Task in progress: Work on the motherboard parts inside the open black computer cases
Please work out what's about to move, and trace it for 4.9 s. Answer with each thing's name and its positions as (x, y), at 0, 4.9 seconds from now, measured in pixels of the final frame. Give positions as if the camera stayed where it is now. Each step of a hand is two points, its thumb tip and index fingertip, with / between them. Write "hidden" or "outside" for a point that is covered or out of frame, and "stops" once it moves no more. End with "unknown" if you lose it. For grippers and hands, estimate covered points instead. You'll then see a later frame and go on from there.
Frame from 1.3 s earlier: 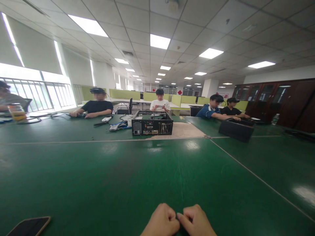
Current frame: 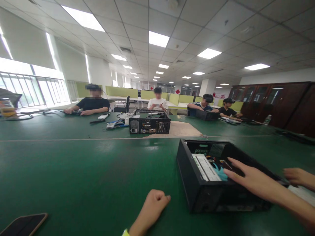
left hand: (169, 196)/(158, 205) (174, 221)/(166, 225)
right hand: (225, 173)/(225, 161) (172, 209)/(176, 213)

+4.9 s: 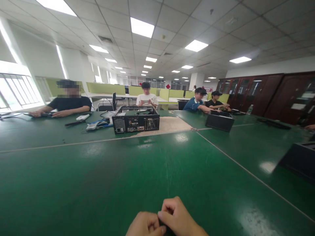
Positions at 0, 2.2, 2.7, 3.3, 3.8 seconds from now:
right hand: (160, 216)/(164, 220) (172, 221)/(161, 204) (177, 210)/(174, 202) (180, 214)/(176, 201) (184, 220)/(180, 207)

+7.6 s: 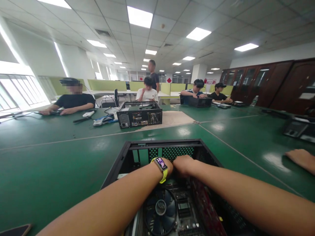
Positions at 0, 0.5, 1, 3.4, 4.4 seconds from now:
right hand: (180, 179)/(177, 171) (183, 178)/(180, 174) (186, 189)/(181, 182) (172, 191)/(181, 198) (258, 131)/(268, 128)

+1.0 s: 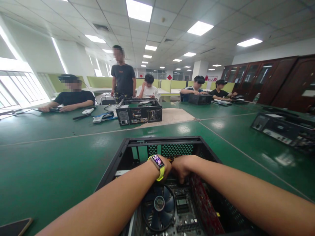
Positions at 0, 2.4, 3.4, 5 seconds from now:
open black computer case with green motherboard: hidden hidden (264, 147) (198, 207)
teal CPU cooler fan: hidden hidden (271, 138) (240, 232)
left hand: (163, 187)/(164, 179) (158, 202)/(150, 211) (159, 199)/(150, 210) (171, 184)/(172, 176)
right hand: (184, 186)/(180, 179) (170, 188)/(179, 195) (259, 129)/(269, 126) outside/(207, 230)

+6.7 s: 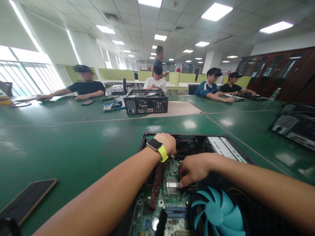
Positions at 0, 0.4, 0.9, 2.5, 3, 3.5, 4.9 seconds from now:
open black computer case with green motherboard: (196, 187) (196, 187) (196, 187) hidden (169, 179) (162, 177) (151, 177)
red graphics card: (157, 184) (161, 183) (164, 180) (133, 152) (133, 152) (133, 152) (156, 150)
green RAM stick: hidden hidden hidden hidden (158, 165) (184, 144) hidden
left hand: (174, 155)/(170, 148) (181, 159)/(179, 153) (163, 182)/(171, 176) unknown
right hand: (180, 189)/(184, 183) (183, 189)/(188, 184) (198, 183)/(195, 174) (210, 213)/(211, 218) (182, 180)/(188, 182) (195, 156)/(198, 166) (167, 153)/(162, 150)

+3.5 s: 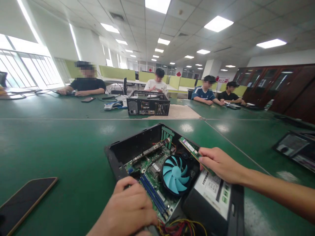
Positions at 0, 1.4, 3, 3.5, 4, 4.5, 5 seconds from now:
open black computer case with green motherboard: (172, 180) (161, 179) stops
red graphics card: (147, 154) (161, 153) (162, 148) stops
left hand: (148, 220)/(152, 225) (154, 162)/(156, 160) unknown
right hand: (202, 161)/(205, 171) (172, 157)/(167, 154) (174, 157)/(170, 152) (175, 159)/(172, 157) (152, 172)/(147, 174) (149, 179)/(143, 174) (210, 141)/(211, 137)

